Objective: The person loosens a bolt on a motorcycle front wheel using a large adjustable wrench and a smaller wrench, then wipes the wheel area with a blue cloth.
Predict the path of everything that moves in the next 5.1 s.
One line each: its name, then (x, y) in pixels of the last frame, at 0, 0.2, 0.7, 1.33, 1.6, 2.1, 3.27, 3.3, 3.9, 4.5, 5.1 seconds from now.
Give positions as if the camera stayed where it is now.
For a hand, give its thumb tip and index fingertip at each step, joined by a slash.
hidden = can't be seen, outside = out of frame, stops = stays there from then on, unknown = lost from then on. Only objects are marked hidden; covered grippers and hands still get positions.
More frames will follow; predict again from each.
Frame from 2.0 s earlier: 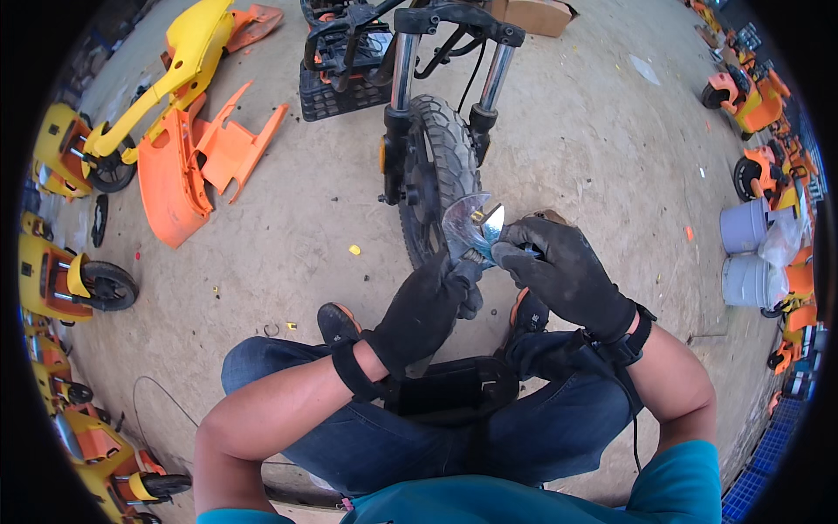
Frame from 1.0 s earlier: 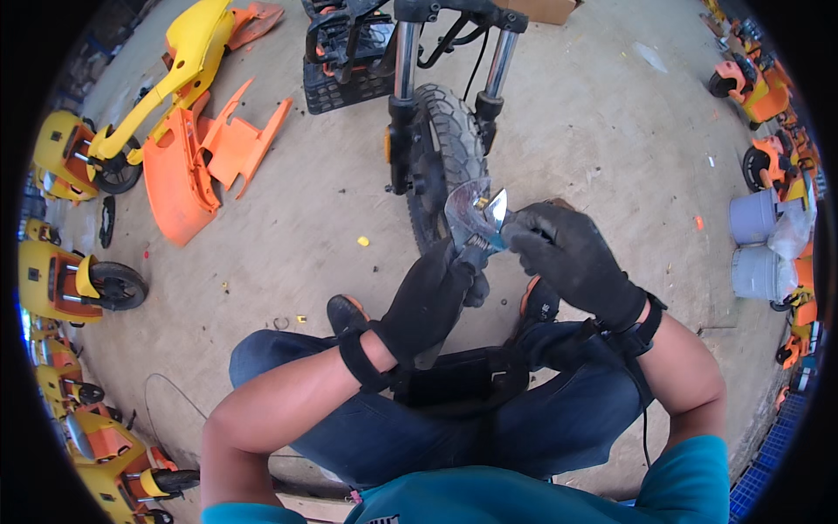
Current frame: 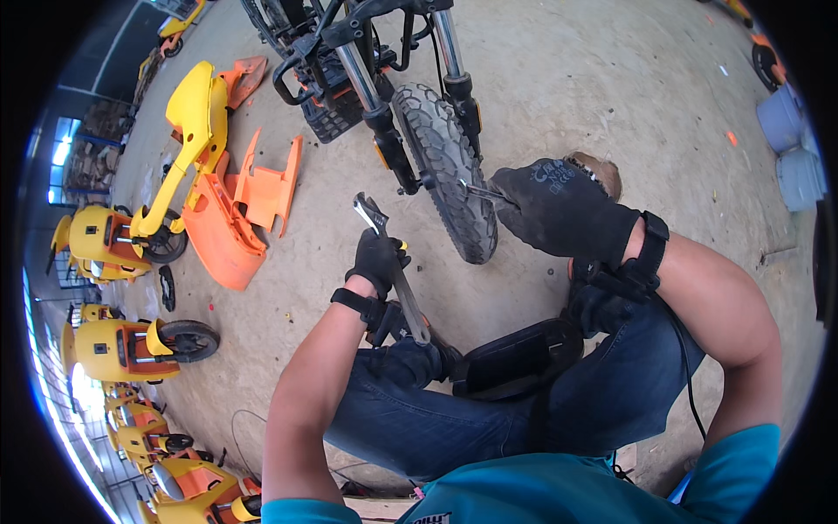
large adjustable wrench: (394, 269) (401, 269) (405, 264) (396, 255) (389, 244) (371, 240) (383, 245) (381, 245) (372, 243) (379, 247) (382, 251)
left hand: (394, 238)/(390, 232) (405, 241)/(403, 235) (413, 240)/(411, 236) (403, 224)/(407, 227) (397, 213)/(404, 221) (386, 209)/(395, 217) (394, 218)/(399, 221) (392, 218)/(398, 221) (386, 215)/(392, 215) (397, 222)/(400, 219) (399, 223)/(399, 225)
right hand: (513, 211)/(506, 188) (517, 208)/(505, 186) (511, 204)/(503, 186) (512, 205)/(500, 184) (513, 207)/(498, 186) (509, 211)/(504, 194) (519, 205)/(516, 192) (518, 206)/(515, 192) (517, 210)/(498, 180) (513, 206)/(508, 190) (521, 218)/(520, 211)

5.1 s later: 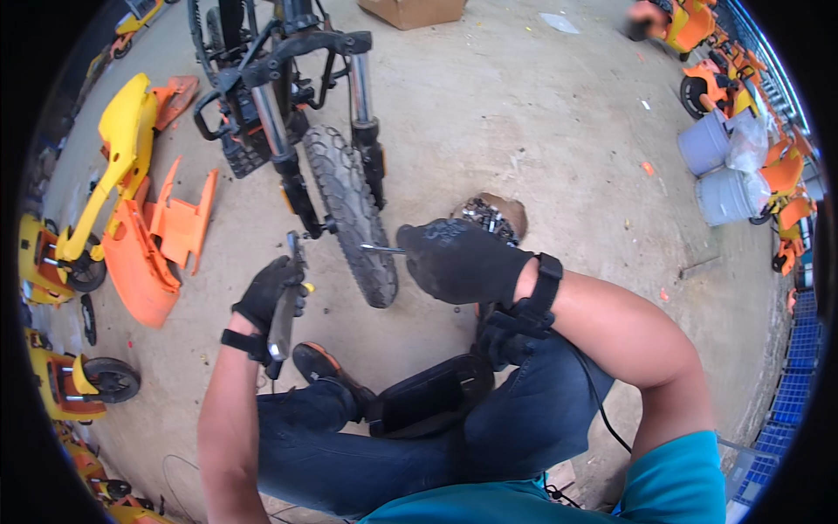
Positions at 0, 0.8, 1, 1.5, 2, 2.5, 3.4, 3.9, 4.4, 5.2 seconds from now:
small open-end wrench: (392, 249) (396, 257) (394, 257) (395, 261) stops

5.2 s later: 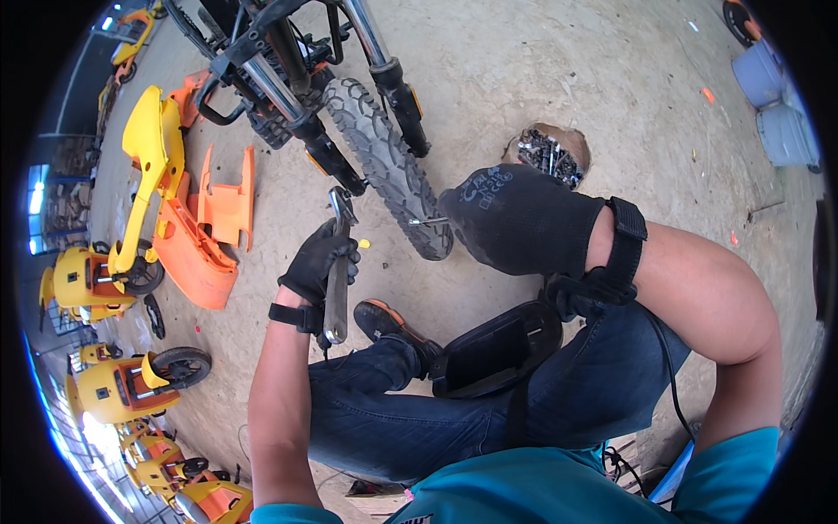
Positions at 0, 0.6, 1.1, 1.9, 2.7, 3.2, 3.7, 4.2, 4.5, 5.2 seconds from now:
large adjustable wrench: (339, 262) (343, 260) (342, 261) (345, 260) (351, 262) (361, 263) (385, 250) (381, 240) (378, 237) (388, 235)
small open-end wrench: (437, 220) (436, 220) (437, 220) (442, 211) (416, 200) (371, 293) (379, 274) (394, 268) (383, 265) (405, 249)
left hand: (350, 241)/(353, 224) (354, 239)/(354, 227) (353, 241)/(355, 226) (356, 238)/(357, 227) (357, 234)/(362, 224) (366, 230)/(361, 226) (354, 226)/(383, 217) (360, 204)/(367, 188) stops
right hand: (479, 225)/(463, 214) (477, 229)/(473, 219) (479, 227)/(467, 214) (473, 222)/(466, 212) (441, 222)/(438, 211) (355, 304)/(382, 328) (378, 297)/(390, 303) (401, 292)/(404, 298) (397, 307)/(394, 293) (438, 316)/(408, 286)

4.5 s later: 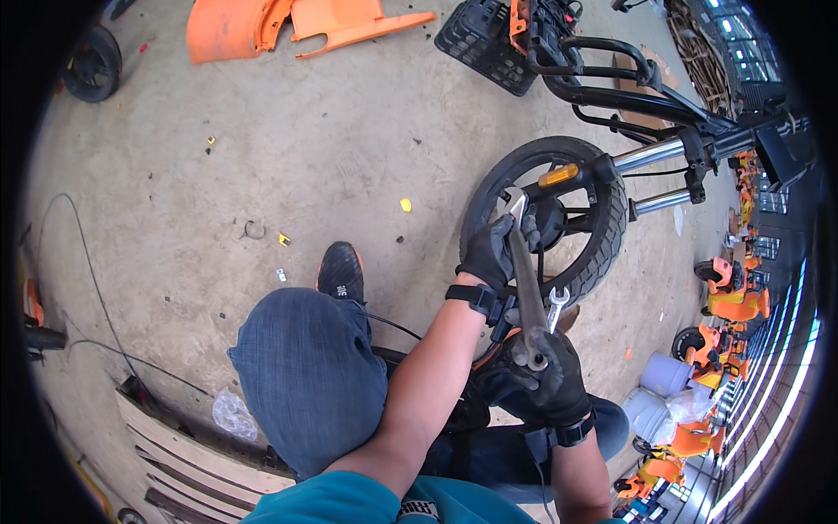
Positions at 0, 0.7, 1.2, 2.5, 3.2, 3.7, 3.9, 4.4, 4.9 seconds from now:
large adjustable wrench: (525, 271) (527, 276) (529, 275) (514, 274) (484, 271) (461, 250) (459, 236) (448, 230) (433, 219)
small open-end wrench: (554, 317) (555, 315) (561, 312) (534, 320) (470, 318) (440, 293) (437, 282) (438, 334) (572, 263)
left hand: (510, 215)/(525, 211) (511, 214)/(529, 215) (513, 216)/(527, 217) (510, 217)/(527, 223) (496, 230)/(497, 247) (469, 256)/(464, 248) (462, 248)/(459, 238) (456, 238)/(452, 225) (447, 223)/(439, 214)
right hand: (530, 352)/(526, 335) (517, 369)/(526, 335) (515, 373)/(534, 329) (508, 353)/(510, 333) (452, 323)/(453, 325) (436, 299)/(440, 300) (432, 285)/(437, 283) (455, 339)/(453, 335) (570, 275)/(566, 282)

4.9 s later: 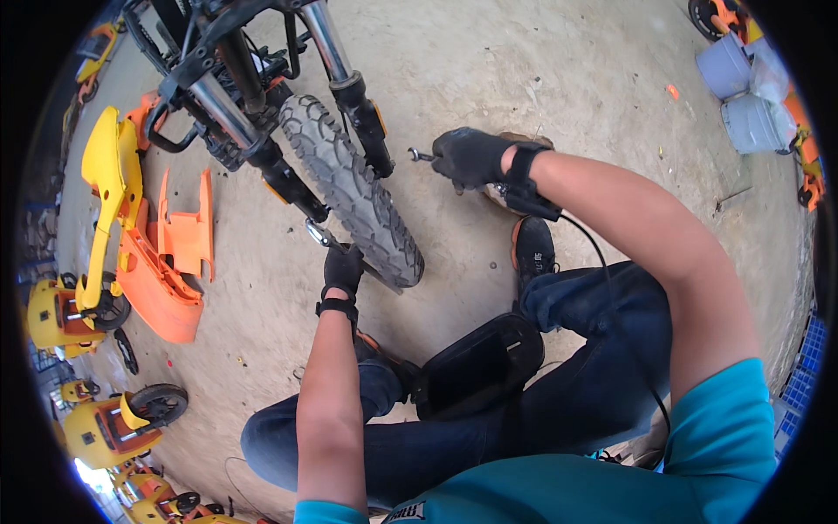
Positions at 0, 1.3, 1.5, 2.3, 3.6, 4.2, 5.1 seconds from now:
large adjustable wrench: (351, 255) (353, 256) (353, 260) (348, 287) (267, 284) (260, 266) (310, 294)
small open-end wrench: (428, 157) (404, 164) (400, 164) stops
left hand: (359, 246)/(353, 245) (361, 249)/(353, 245) (360, 248)/(353, 244) (353, 271)/(353, 274) (290, 250)/(293, 265) (291, 243)/(295, 255) (323, 259)/(321, 267)
right hand: (440, 168)/(453, 172) (416, 170)/(420, 169) (413, 168)/(418, 163) (425, 162)/(425, 158) (411, 161)/(418, 160) stops

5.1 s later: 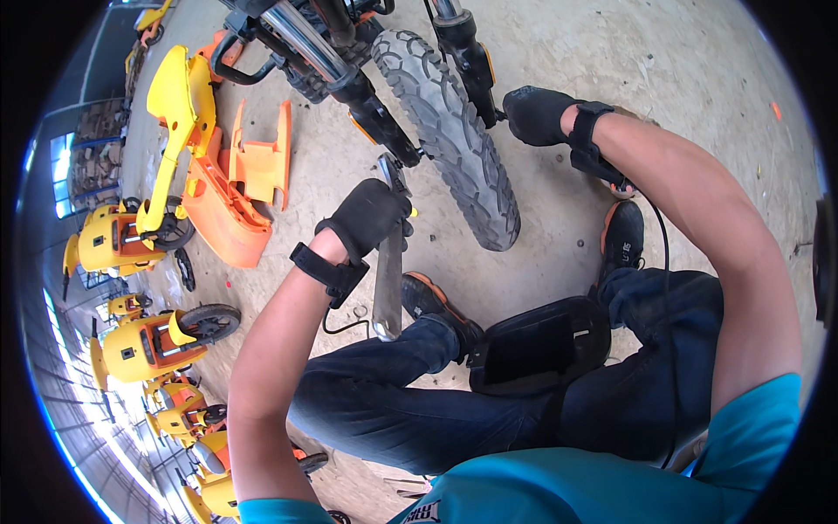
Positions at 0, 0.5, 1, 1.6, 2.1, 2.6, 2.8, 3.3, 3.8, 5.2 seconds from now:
large adjustable wrench: (390, 242) (400, 243) (425, 252) (428, 217) (429, 213) (422, 248) (400, 259) (373, 261) (367, 253) (347, 227)
left hand: (410, 208)/(406, 216) (410, 212)/(407, 225) (427, 222)/(409, 210) (437, 208)/(414, 196) (439, 208)/(434, 208) (429, 227)/(427, 225) (412, 235)/(409, 227) (395, 230)/(400, 222) (391, 218)/(397, 215) (380, 195)/(385, 204)

